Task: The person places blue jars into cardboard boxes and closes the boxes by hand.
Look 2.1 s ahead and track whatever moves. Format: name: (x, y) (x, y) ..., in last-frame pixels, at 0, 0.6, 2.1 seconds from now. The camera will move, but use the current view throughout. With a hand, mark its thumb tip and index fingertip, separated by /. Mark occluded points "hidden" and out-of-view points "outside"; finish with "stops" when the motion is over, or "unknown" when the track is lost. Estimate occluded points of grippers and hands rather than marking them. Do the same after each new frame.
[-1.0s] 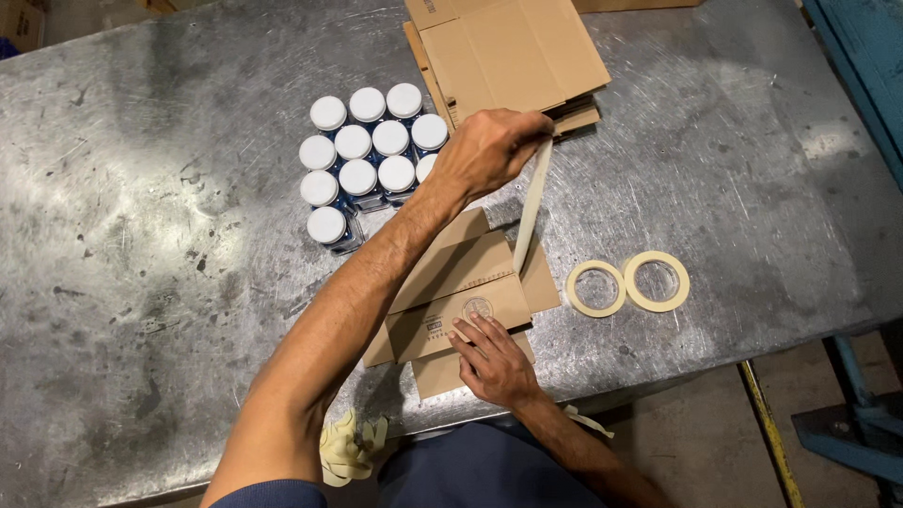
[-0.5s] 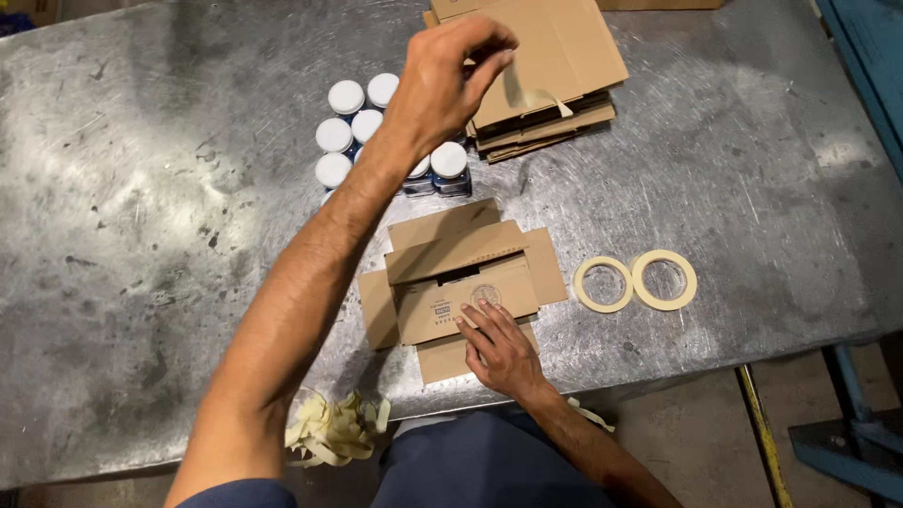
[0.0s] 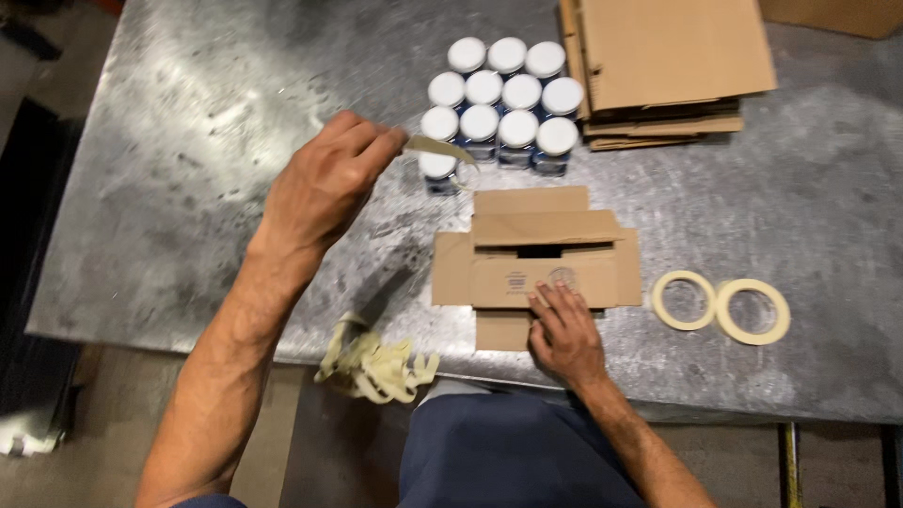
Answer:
strip of masking tape: (442, 150) (246, 373) hidden
left hand: (379, 146)/(398, 126) (248, 339)/(255, 340) (476, 301)/(482, 266)
right hand: (534, 323)/(526, 299) (535, 322)/(527, 298) (600, 297)/(615, 268)

